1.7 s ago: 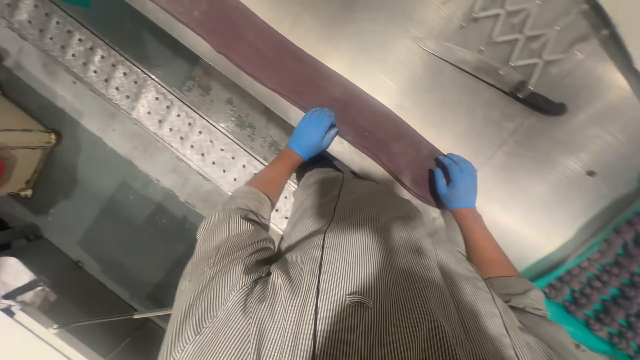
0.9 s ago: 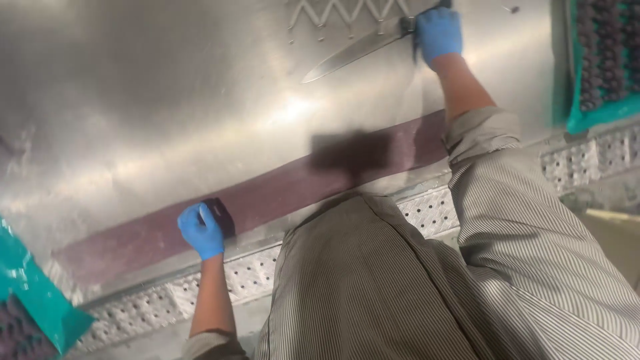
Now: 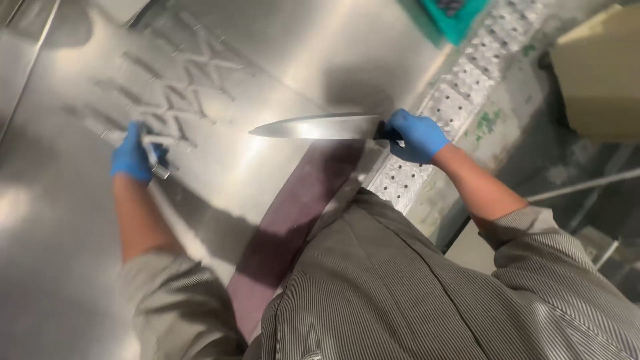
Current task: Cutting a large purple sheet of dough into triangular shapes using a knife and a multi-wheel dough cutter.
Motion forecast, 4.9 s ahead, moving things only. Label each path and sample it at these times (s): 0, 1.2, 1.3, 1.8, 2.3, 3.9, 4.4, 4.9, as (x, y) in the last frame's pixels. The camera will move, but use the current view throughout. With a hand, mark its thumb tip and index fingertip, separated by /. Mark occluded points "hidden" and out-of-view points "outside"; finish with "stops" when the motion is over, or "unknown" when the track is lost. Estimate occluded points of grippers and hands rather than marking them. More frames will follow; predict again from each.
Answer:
black-handled chef's knife: (335, 127) outside stops
expandable metal multi-wheel dough cutter: (170, 90) (119, 155) (124, 154) (132, 124) (157, 106) stops
left hand: (133, 122)/(149, 129) (122, 218)/(136, 193) (124, 219)/(138, 194) (176, 172)/(192, 178) (207, 295)/(199, 302) outside outside unknown

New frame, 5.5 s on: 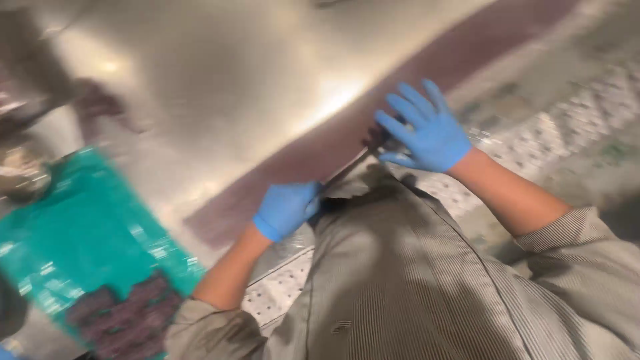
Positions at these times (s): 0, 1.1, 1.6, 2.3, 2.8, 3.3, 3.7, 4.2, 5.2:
black-handled narrow palette knife: (342, 174) (585, 51) outside (573, 35) (583, 37) (591, 37) (545, 45) (520, 56) (485, 72)
left hand: (313, 194)/(310, 191) (516, 101)/(505, 94) (468, 138)/(465, 139) (499, 123)/(495, 125) (527, 117)/(520, 120) (530, 105)/(513, 108) (517, 105)/(508, 107) (518, 106)/(509, 108) (521, 106)/(517, 106)
right hand: (384, 159)/(380, 114) (628, 64)/(637, 57) (605, 13)/(606, 9) outside outside/(639, 3) outside/(635, 4) (586, 20)/(580, 14) (545, 39)/(541, 37) (503, 61)/(506, 54)

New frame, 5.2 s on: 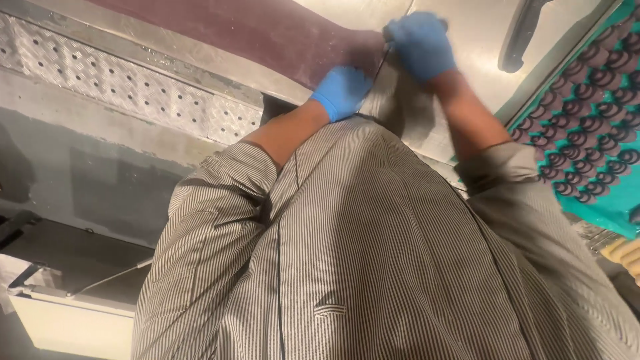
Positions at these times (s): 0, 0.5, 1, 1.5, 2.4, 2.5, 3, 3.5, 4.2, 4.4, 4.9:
black-handled narrow palette knife: (388, 34) (368, 29) (368, 14) (365, 19) (382, 11) (394, 17) (367, 4) outside outside outside outside
left hand: (362, 91)/(361, 89) (350, 105)/(347, 93) (257, 66)/(258, 55) (287, 84)/(296, 71) (317, 61)/(320, 46) (311, 63)/(315, 55) (278, 58)/(285, 50) (266, 62)/(271, 59) (227, 34)/(245, 16) (222, 32)/(241, 14) (222, 30)/(243, 17)
right hand: (400, 47)/(408, 45) (394, 27)/(403, 28) (395, 24)/(403, 20) (397, 29)/(402, 29) (396, 30)/(402, 28) (407, 30)/(413, 31) (391, 20)/(398, 26) (376, 10)/(382, 16) (382, 13)/(391, 20) (351, 4)/(360, 11) outside

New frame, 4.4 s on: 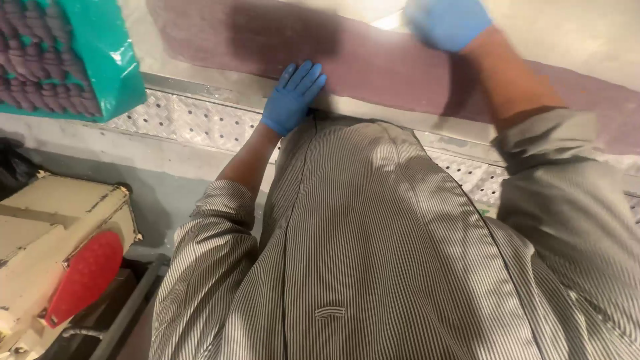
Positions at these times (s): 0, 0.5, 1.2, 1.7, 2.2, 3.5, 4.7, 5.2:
black-handled narrow palette knife: (398, 20) (382, 1) outside hidden hidden outside stops
left hand: (308, 95)/(322, 75) (308, 94)/(323, 76) (293, 100)/(288, 52) (292, 91)/(282, 35) (293, 90)/(286, 36) outside outside outside
right hand: (427, 21)/(438, 23) (399, 7)/(408, 11) (377, 2)/(383, 5) unknown

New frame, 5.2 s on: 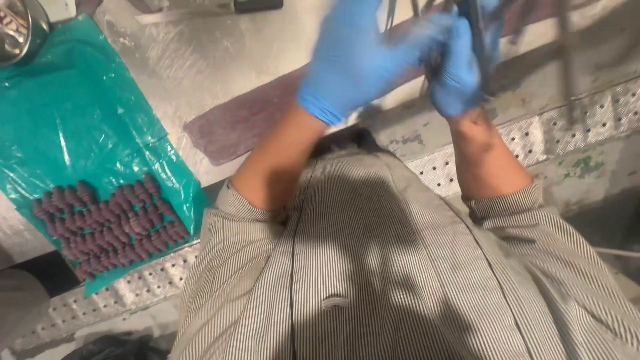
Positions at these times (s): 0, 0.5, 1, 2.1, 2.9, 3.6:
expandable metal multi-wheel dough cutter: (475, 35) (504, 76) outside (587, 95) outside (629, 45)
left hand: (439, 27)/outside (351, 36)/(396, 33) (443, 68)/(476, 44) (471, 124)/(458, 106) (564, 58)/(564, 35) (478, 70)/(514, 49)
right hand: (453, 31)/(440, 26) (595, 75)/(532, 80) outside outside outside outside

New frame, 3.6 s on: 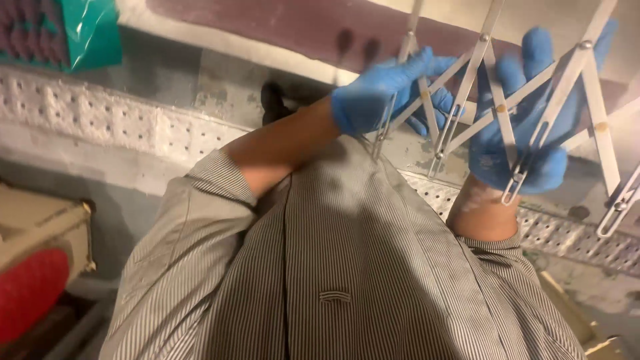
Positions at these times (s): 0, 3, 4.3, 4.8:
expandable metal multi-wheel dough cutter: (520, 105) (381, 93) (403, 82) (377, 166)
right hand: (558, 150)/(577, 50) (376, 102)/(388, 61) (402, 93)/(402, 46) (371, 174)/(385, 140)

